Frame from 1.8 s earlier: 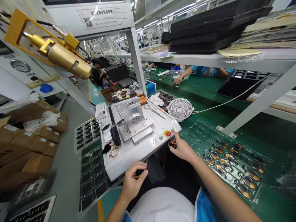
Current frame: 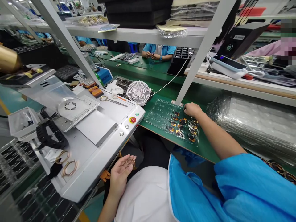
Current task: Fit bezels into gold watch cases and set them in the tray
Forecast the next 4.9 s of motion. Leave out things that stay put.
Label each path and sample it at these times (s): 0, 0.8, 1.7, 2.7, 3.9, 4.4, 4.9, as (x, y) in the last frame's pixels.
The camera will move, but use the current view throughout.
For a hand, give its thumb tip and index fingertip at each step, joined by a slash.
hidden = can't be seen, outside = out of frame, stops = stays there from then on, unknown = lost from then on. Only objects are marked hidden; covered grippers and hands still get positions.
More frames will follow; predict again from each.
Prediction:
gold watch case: (131, 162) (128, 171) (129, 169) (126, 171) (119, 172) (121, 171) (111, 168)
black bezel ring: (185, 108) (129, 152) (118, 148) (125, 153) (118, 171) (121, 170) (111, 167)
left hand: (131, 165)/(129, 157) (127, 181)/(127, 152) (137, 174)/(123, 153) (131, 176)/(126, 157) (125, 181)/(111, 168) (128, 178)/(117, 165) (114, 175)/(109, 163)
right hand: (179, 103)/(181, 106) (132, 150)/(130, 155) (115, 155)/(116, 147) (121, 157)/(128, 154) (118, 174)/(123, 163) (113, 177)/(126, 167) (110, 131)/(119, 131)

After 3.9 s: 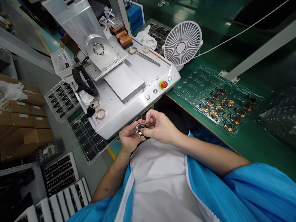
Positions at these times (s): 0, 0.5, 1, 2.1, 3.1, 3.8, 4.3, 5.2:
gold watch case: (142, 129) (143, 129) (134, 124) (142, 125) hidden hidden hidden hidden
black bezel ring: (141, 129) (143, 129) (134, 123) (141, 125) hidden hidden hidden hidden
clear tray of black parts: (89, 137) (89, 137) (89, 137) (89, 137) (89, 137) (86, 145) (39, 111) (61, 100)
left hand: (146, 138)/(135, 124) (148, 137)/(139, 123) (136, 130)/(133, 119) (148, 131)/(133, 115) (144, 141)/(145, 136) (101, 156)/(95, 149) (63, 121)/(48, 116) (98, 121)/(91, 118)
right hand: (141, 131)/(147, 123) (137, 132)/(148, 128) (136, 88)/(146, 91) (136, 126)/(145, 123) (162, 134)/(160, 134) (156, 130)/(157, 132) (153, 131)/(155, 133) (155, 67)/(157, 67)

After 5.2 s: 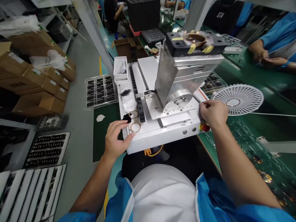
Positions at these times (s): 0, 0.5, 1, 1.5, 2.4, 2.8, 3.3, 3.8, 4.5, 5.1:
gold watch case: (136, 128) (137, 130) (143, 132) stops
metal tweezers: (200, 101) (211, 101) (207, 116) (201, 144) (161, 140) (160, 142) (160, 142) (158, 143) (158, 143) (158, 146)
left hand: (133, 132)/(129, 126) (143, 133)/(135, 121) (149, 136)/(140, 122) (152, 140)/(144, 128) (150, 136)/(145, 127) (148, 135)/(145, 127) (150, 135)/(145, 127) (149, 135)/(145, 127) stops
right hand: (200, 104)/(201, 105) (219, 104)/(217, 105) unknown

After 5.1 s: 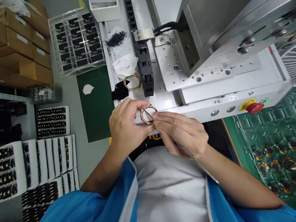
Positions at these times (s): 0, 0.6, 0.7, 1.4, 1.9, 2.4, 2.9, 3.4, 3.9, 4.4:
metal tweezers: (182, 147) (184, 146) (185, 151) (184, 142) (192, 138) (188, 152) (182, 156) (186, 157) (182, 160) (181, 154)
left hand: (153, 117)/(148, 107) (153, 117)/(148, 107) (153, 117)/(148, 107) (156, 117)/(147, 107) (158, 125)/(152, 104) (155, 123)/(156, 106) (155, 121)/(153, 105) (152, 120)/(153, 104) (152, 119)/(153, 105) (155, 119)/(153, 105)
right hand: (159, 130)/(152, 129) (160, 131)/(152, 134) (159, 131)/(151, 134) (161, 128)/(151, 128) (164, 130)/(157, 131) (162, 135)/(154, 137) (158, 134)/(152, 133) (159, 134)/(155, 140) (158, 135)/(154, 138) (158, 132)/(153, 134)

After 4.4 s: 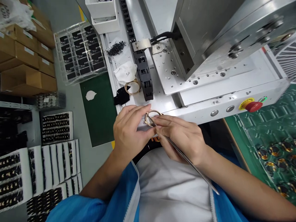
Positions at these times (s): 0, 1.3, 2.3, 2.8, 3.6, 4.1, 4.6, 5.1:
metal tweezers: (183, 155) (189, 150) (193, 152) (192, 145) (207, 126) (201, 141) (204, 145) (211, 140)
left hand: (157, 121)/(154, 108) (158, 121)/(154, 111) (155, 119)/(152, 111) (155, 119)/(151, 112) (158, 117)/(151, 113) (162, 118)/(151, 112) (162, 119)/(151, 113) (162, 122)/(152, 112)
right hand: (160, 134)/(155, 136) (163, 134)/(158, 138) (160, 134)/(156, 140) (161, 130)/(158, 136) (155, 120)/(149, 124) (160, 126)/(151, 128) (164, 131)/(154, 133) (166, 133)/(156, 134)

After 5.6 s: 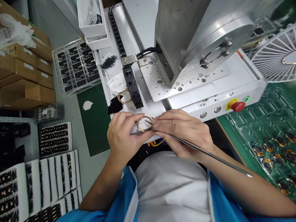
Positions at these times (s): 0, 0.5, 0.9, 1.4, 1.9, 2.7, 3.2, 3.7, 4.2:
gold watch case: (145, 124) (144, 122) (144, 123) (150, 128) (150, 127) stops
metal tweezers: (198, 149) (202, 139) (213, 133) (194, 152) (189, 162) (191, 172) (188, 161) (184, 143) (184, 126)
left hand: (155, 127)/(144, 116) (152, 151)/(151, 154) (150, 132)/(146, 116) (156, 128)/(147, 120) (149, 127)/(146, 120) (147, 128)/(147, 121) (151, 127)/(146, 121) (149, 126)/(145, 122) (152, 125)/(144, 121)
right hand: (160, 134)/(150, 135) (171, 148)/(169, 146) (178, 129)/(174, 123) (161, 142)/(154, 140) (159, 145)/(151, 144) (156, 146)/(147, 149) (159, 143)/(148, 147) (152, 134)/(148, 140) (150, 128)/(149, 135)

